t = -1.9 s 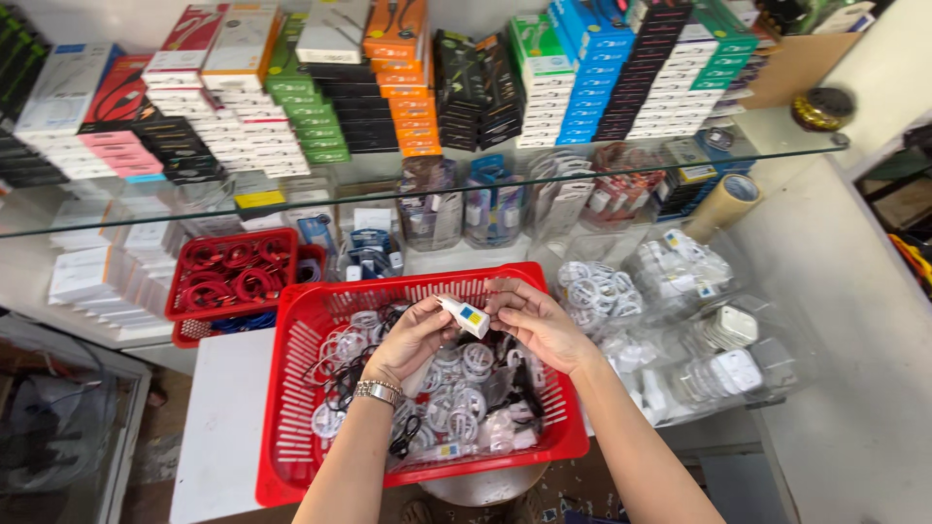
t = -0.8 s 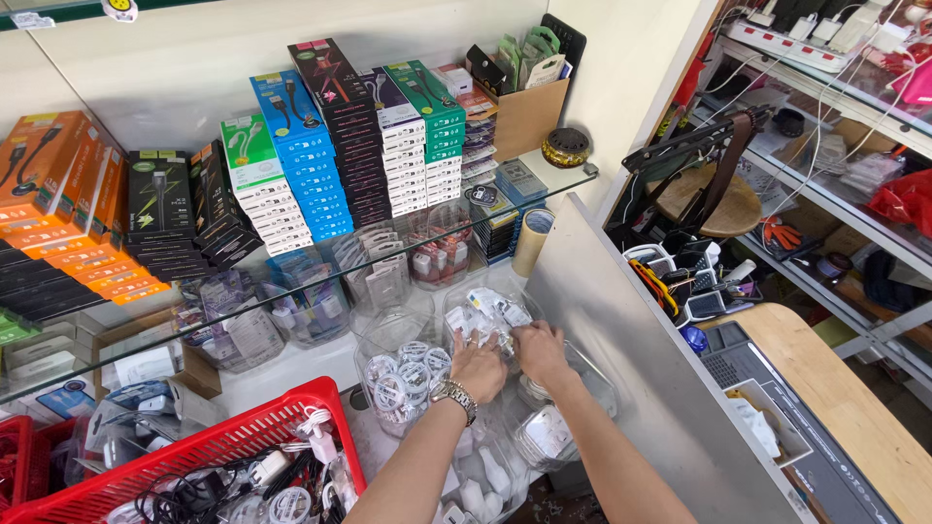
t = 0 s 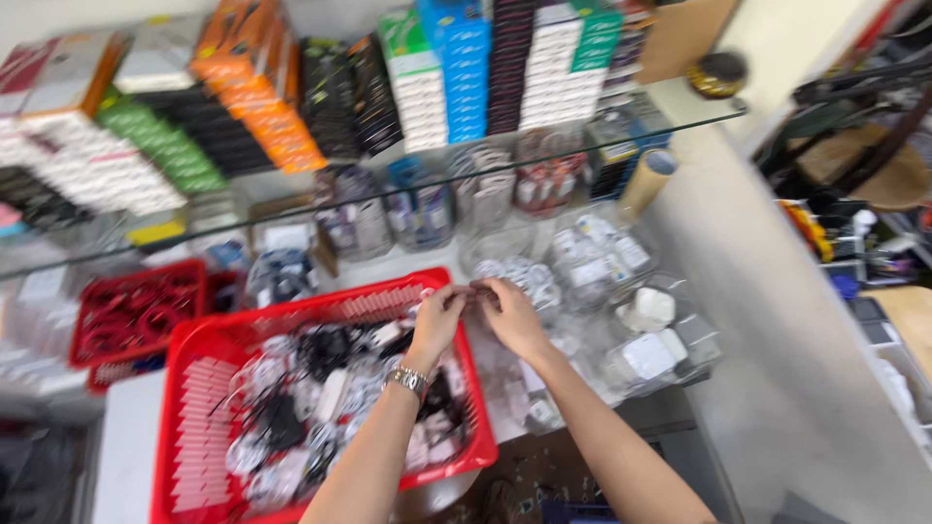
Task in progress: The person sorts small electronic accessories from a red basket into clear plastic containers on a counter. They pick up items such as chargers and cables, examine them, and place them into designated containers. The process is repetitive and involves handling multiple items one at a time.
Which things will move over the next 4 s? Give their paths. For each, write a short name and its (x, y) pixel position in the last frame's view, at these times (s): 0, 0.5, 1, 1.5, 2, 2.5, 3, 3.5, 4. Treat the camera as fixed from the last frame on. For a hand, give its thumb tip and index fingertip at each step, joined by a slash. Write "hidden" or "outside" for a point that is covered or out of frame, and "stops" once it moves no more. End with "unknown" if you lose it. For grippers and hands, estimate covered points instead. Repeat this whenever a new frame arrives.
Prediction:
bunch of coiled white cables: hidden hidden (385, 378) (396, 383) (420, 326) (475, 331) (517, 267) hidden hidden
left hand: (462, 296)/(470, 291) (339, 355)/(350, 349) (368, 413)/(373, 394) (372, 427)/(364, 412) (389, 326)/(398, 325) (466, 332)/(462, 317) (519, 308)/(513, 307) (474, 285)/(480, 280) (360, 366)/(366, 369)
right hand: (482, 299)/(476, 283) (383, 402)/(391, 385) (381, 377)/(386, 366) (394, 376)/(398, 368) (440, 321)/(437, 307) (477, 327)/(478, 306) (534, 285)/(530, 278) (492, 277)/(489, 268) (395, 380)/(390, 368)

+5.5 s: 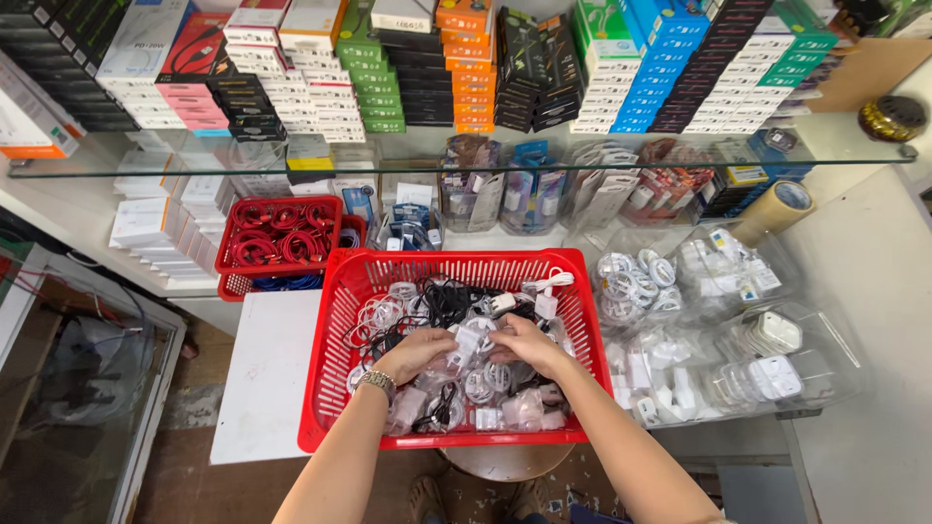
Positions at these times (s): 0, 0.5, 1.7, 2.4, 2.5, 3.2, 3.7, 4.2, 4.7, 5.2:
white charger in clear wrap: (469, 344) (537, 294) (717, 251) hidden hidden hidden hidden hidden hidden hidden
small white rectangular box: (449, 344) (449, 344) (449, 344) (449, 344) (449, 344) (454, 341) (458, 316) (537, 297) (518, 317) (518, 317)
black power adapter with cord: (396, 352) (396, 352) (396, 352) (396, 352) (396, 352) (396, 352) (396, 352) (396, 352) (396, 352) (410, 339)
left hand: (456, 344)/(462, 341) (517, 293)/(527, 287) (717, 284)/(702, 260) (569, 265)/(575, 255) (533, 271)/(539, 262) (432, 312)/(441, 310) (462, 318)/(455, 306) (477, 326)/(476, 326) (411, 315)/(419, 310) (414, 320)/(417, 316)
right hand: (492, 334)/(492, 331) (563, 299)/(558, 282) (717, 264)/(726, 246) (604, 266)/(597, 260) (576, 281)/(569, 277) (460, 347)/(469, 316) (460, 305)/(466, 292) (540, 317)/(546, 279) (459, 311)/(474, 276) (450, 301)/(449, 291)

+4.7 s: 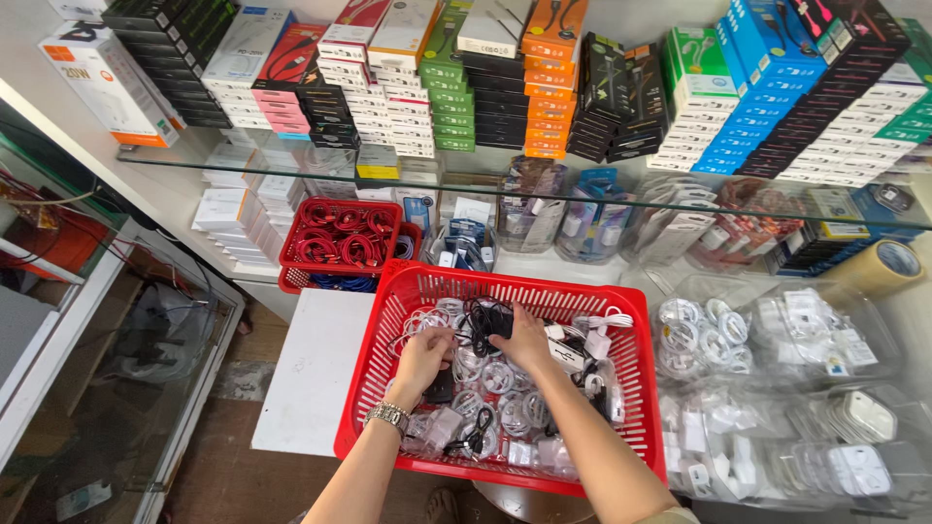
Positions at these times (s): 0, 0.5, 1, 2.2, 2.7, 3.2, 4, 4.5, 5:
black power adapter with cord: (438, 386) (441, 361) (448, 354) hidden (428, 373) stops
pair of coiled white cables: hidden (462, 318) (462, 318) (543, 298) (660, 338) (756, 358) (690, 309) hidden hidden
left hand: (445, 339)/(453, 333) (448, 344)/(451, 339) (443, 353)/(447, 348) (513, 297)/(519, 293) (635, 333)/(639, 326) (732, 354)/(724, 331) (674, 310)/(682, 305) (520, 318)/(529, 312) (481, 354)/(489, 350)
right hand: (494, 338)/(513, 304) (485, 327)/(485, 317) (480, 328)/(479, 309) (570, 305)/(562, 291) (684, 352)/(676, 341) (779, 376)/(770, 361) (691, 314)/(689, 290) (563, 340)/(557, 330) (543, 337)/(550, 321)

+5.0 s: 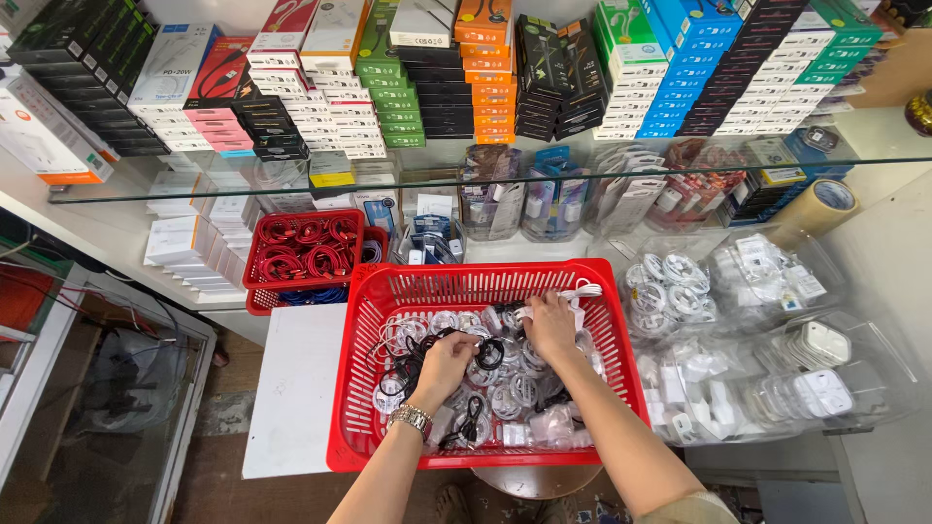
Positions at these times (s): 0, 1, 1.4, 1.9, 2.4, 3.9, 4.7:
black power adapter with cord: (422, 367) (440, 398) (443, 395) (434, 383) stops
pair of coiled white cables: hidden (460, 327) (441, 324) (501, 302) (499, 298) (672, 288) hidden
left hand: (466, 345)/(474, 340) (434, 365)/(436, 366) (414, 336)/(420, 333) (468, 327)/(458, 315) (474, 299)/(477, 297) (670, 303)/(670, 280) (498, 318)/(500, 311)
right hand: (526, 321)/(530, 304) (470, 338)/(467, 336) (449, 329)/(450, 309) (500, 307)/(513, 297) (512, 304)/(511, 295) (687, 285)/(686, 281) (564, 304)/(558, 292)

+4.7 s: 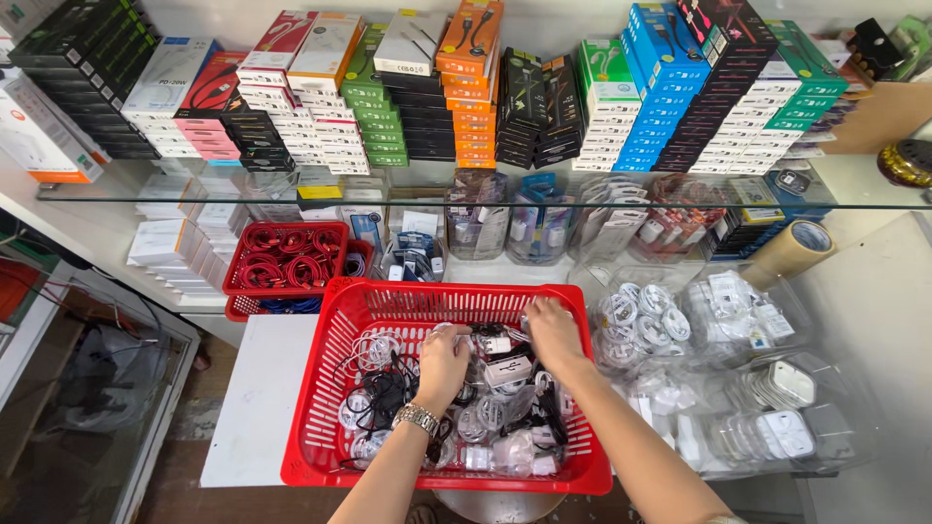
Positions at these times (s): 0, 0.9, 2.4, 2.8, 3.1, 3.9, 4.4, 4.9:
small bundled black cable: hidden (470, 330) (546, 336) (543, 337) (536, 328) (691, 404) (652, 417) (671, 426)
left hand: (465, 338)/(468, 332) (454, 348)/(459, 341) (472, 325)/(476, 319) (472, 332)/(471, 326) (509, 319)/(518, 320) (675, 368)/(677, 367) (657, 353)/(659, 356) (640, 347)/(643, 349)
right hand: (535, 328)/(530, 316) (488, 353)/(481, 346) (547, 322)/(539, 323) (544, 332)/(537, 328) (554, 319)/(539, 312) (679, 412)/(682, 411) (676, 432)/(673, 437) (702, 406)/(701, 405)

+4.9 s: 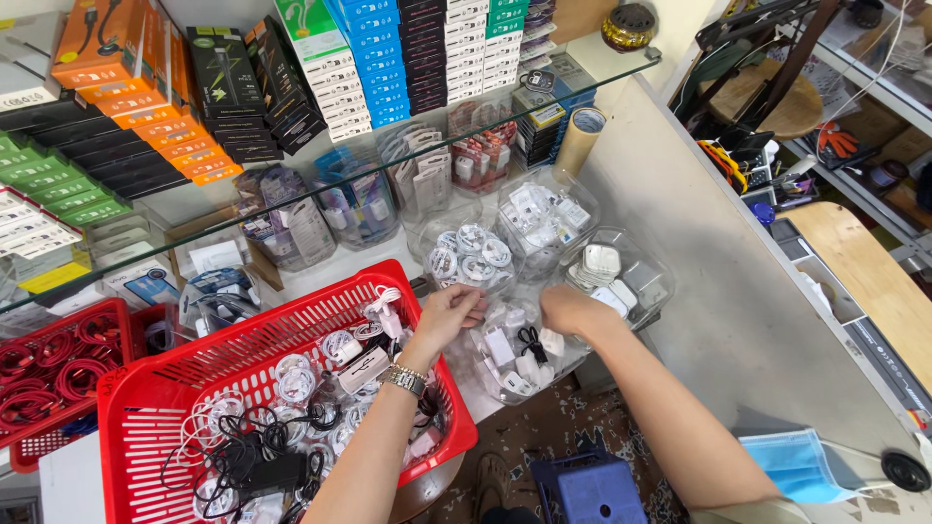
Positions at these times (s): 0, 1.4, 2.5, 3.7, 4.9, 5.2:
coiled black cable: (325, 413) (325, 413) (325, 413) (349, 332) (543, 348) (549, 359)
left hand: (475, 294)/(482, 294) (289, 379)/(294, 367) (287, 441)/(290, 432) (323, 347)/(334, 348) (509, 317)/(509, 305) (489, 300)/(496, 292)
right hand: (555, 318)/(555, 316) (349, 369)/(348, 360) (332, 402)/(318, 396) (367, 311)/(357, 319) (548, 347)/(543, 344) (539, 329)/(526, 337)

